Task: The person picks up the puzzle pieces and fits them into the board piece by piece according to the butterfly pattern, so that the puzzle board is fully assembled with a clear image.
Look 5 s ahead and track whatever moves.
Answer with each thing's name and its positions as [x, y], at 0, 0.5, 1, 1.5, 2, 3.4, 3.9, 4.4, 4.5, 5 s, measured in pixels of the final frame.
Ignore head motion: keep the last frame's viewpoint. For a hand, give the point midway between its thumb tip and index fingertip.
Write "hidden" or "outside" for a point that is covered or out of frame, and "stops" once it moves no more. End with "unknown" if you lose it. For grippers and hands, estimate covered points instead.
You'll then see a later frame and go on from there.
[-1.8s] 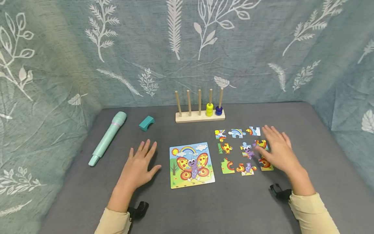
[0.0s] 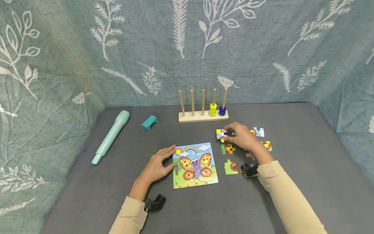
sun corner puzzle piece: [222, 134] [207, 143] [186, 150] [181, 152] stops
right hand: [215, 133] [201, 142] [182, 149] [176, 151] [176, 152] [192, 144] [221, 133] [231, 131] [232, 131] [233, 133]

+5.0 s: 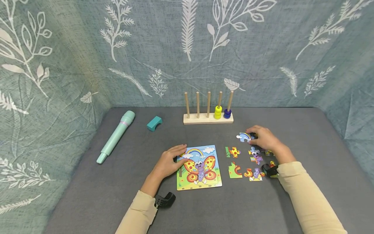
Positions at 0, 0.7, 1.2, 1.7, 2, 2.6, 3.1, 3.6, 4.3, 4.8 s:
rainbow puzzle piece: [244, 137] [240, 136] [226, 140] [205, 145] [199, 150] [196, 155] stops
right hand: [238, 136] [234, 135] [219, 139] [200, 144] [194, 149] [191, 153] [191, 153] [190, 154] [190, 153] [192, 151]

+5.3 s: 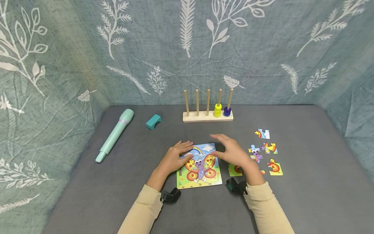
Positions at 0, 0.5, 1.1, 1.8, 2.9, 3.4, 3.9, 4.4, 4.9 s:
cloud corner puzzle piece: [263, 134] [263, 134] [263, 134] [263, 134] [263, 133] [263, 131] [250, 133] [232, 139] [210, 148]
right hand: [202, 143] [233, 134] [255, 131] [256, 133] [253, 133] [253, 131] [240, 132] [222, 138] [201, 147]

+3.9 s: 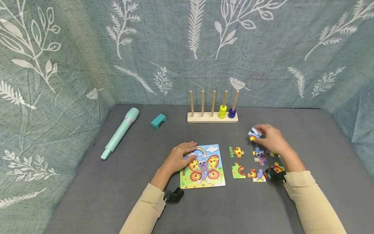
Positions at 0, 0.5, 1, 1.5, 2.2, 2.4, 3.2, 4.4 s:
cloud corner puzzle piece: [255, 134] [237, 140] [215, 148] [211, 152] [210, 152] [210, 152] [213, 150] [213, 150]
left hand: [190, 150] [190, 151] [190, 151] [190, 151] [190, 150] [188, 150] [178, 165] unknown
right hand: [245, 133] [227, 138] [206, 147] [201, 152] [200, 153] [200, 153] [226, 151] [227, 151]

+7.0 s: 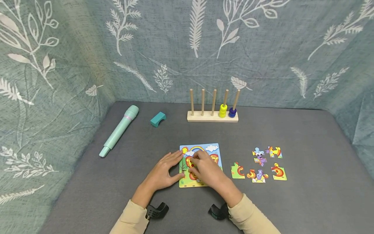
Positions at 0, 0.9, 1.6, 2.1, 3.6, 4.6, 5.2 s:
butterfly face puzzle piece: [259, 156] [259, 156] [259, 156] hidden [255, 153] [228, 155] [206, 165]
left hand: [177, 163] [181, 156] [189, 155] [188, 155] unknown
right hand: [182, 163] [183, 162] [190, 159] [232, 148] [249, 151] [222, 154] [202, 161]

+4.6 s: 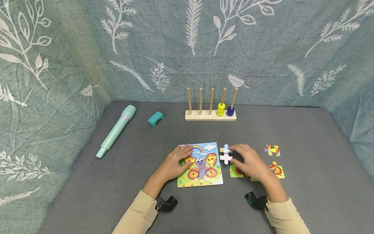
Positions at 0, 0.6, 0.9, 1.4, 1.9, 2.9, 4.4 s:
butterfly face puzzle piece: [226, 154] [204, 164] [201, 164] stops
right hand: [220, 153] [200, 160] [194, 161] [193, 161] [190, 162] [196, 158] [264, 149]

